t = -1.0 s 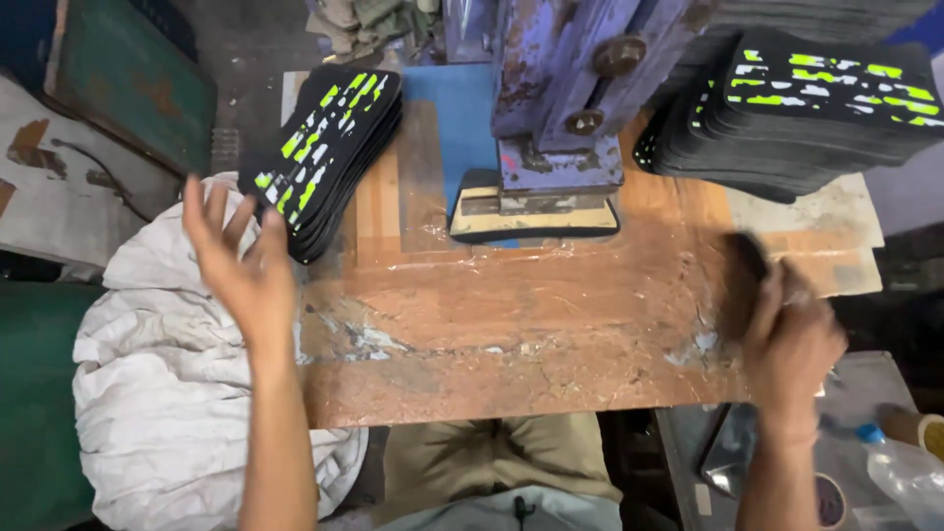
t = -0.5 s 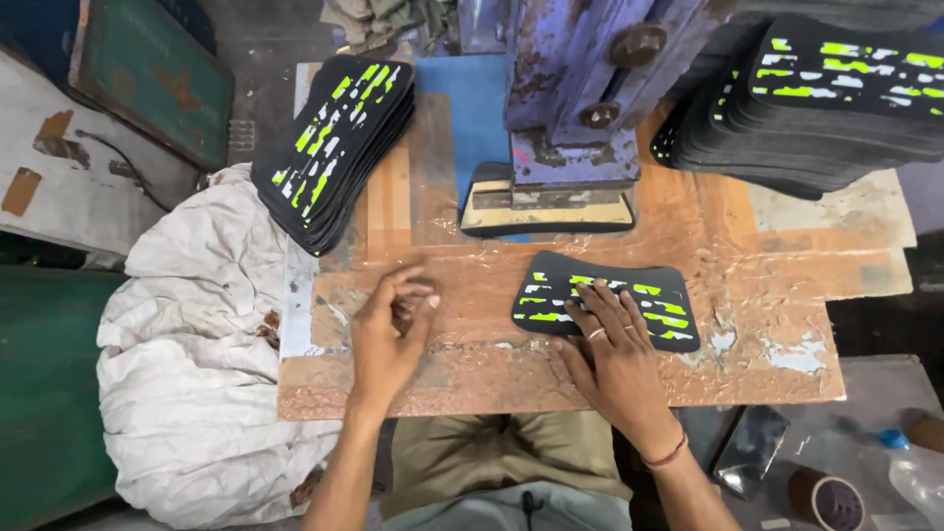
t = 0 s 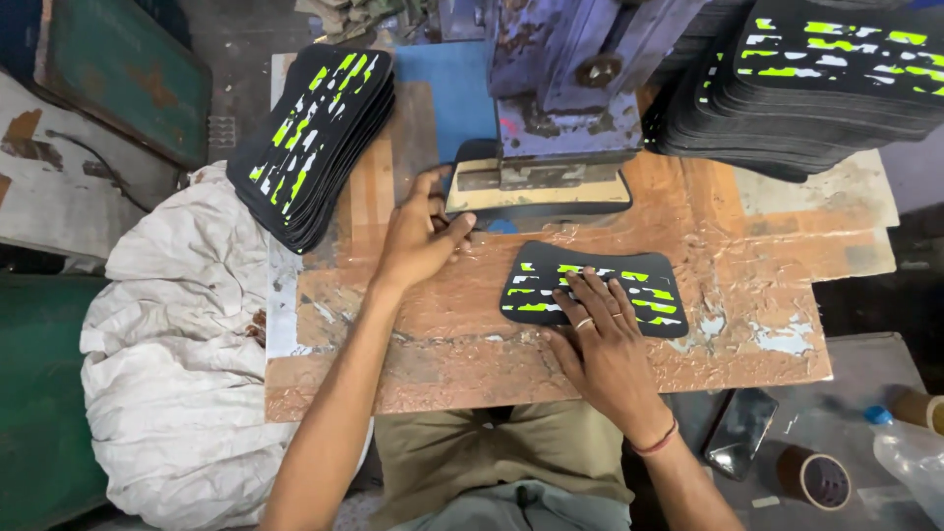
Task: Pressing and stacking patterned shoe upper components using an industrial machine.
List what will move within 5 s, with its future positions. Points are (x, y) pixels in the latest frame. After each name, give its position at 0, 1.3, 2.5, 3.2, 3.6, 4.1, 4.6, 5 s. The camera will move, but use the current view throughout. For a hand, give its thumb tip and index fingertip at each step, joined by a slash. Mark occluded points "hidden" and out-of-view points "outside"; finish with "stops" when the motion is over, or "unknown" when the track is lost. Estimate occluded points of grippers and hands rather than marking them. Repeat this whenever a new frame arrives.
black shoe upper with green and white pattern: (537, 198) (424, 326) (314, 125) stops
black shoe upper with green and white pattern: (593, 291) (534, 203) (534, 203) (532, 199) (463, 267) (426, 327) (423, 331) (266, 82)
black shoe upper with green and white pattern: hidden hidden hidden (812, 240) (624, 313) (541, 190) stops
bundle of black patterned shoe uppers: (844, 59) (844, 59) (922, 113) (816, 237) stops
left hand: (474, 219)/(451, 171) (371, 343)/(370, 341) (421, 310)/(407, 281) (470, 214)/(452, 164) (394, 296)/(404, 263) (378, 340)/(378, 343) (375, 350)/(377, 342) (227, 137)/(216, 123)
right hand: (547, 335)/(559, 292) (511, 356)/(516, 291) outside (769, 273)/(809, 223) (566, 380)/(593, 321) (478, 260)/(492, 196) (492, 308)/(496, 247) (539, 355)/(548, 297)

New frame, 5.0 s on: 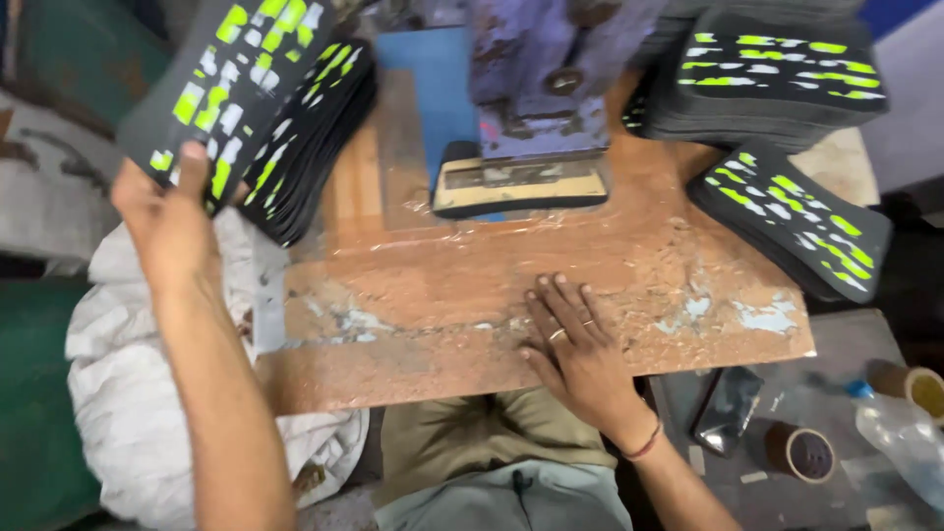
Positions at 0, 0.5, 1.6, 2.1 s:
black shoe upper with green and white pattern: (236, 81) (278, 124) stops
black shoe upper with green and white pattern: (521, 192) (521, 192) (523, 185) (396, 319)
black shoe upper with green and white pattern: (794, 217) (778, 212) (570, 283) (609, 242)
left hand: (197, 139)/(186, 125) (367, 275)/(359, 261) (449, 214)/(415, 162) (330, 363)/(336, 342)
right hand: (524, 351)/(531, 293) (738, 235)/(778, 186) (532, 327)/(548, 280) (533, 325)/(563, 254)

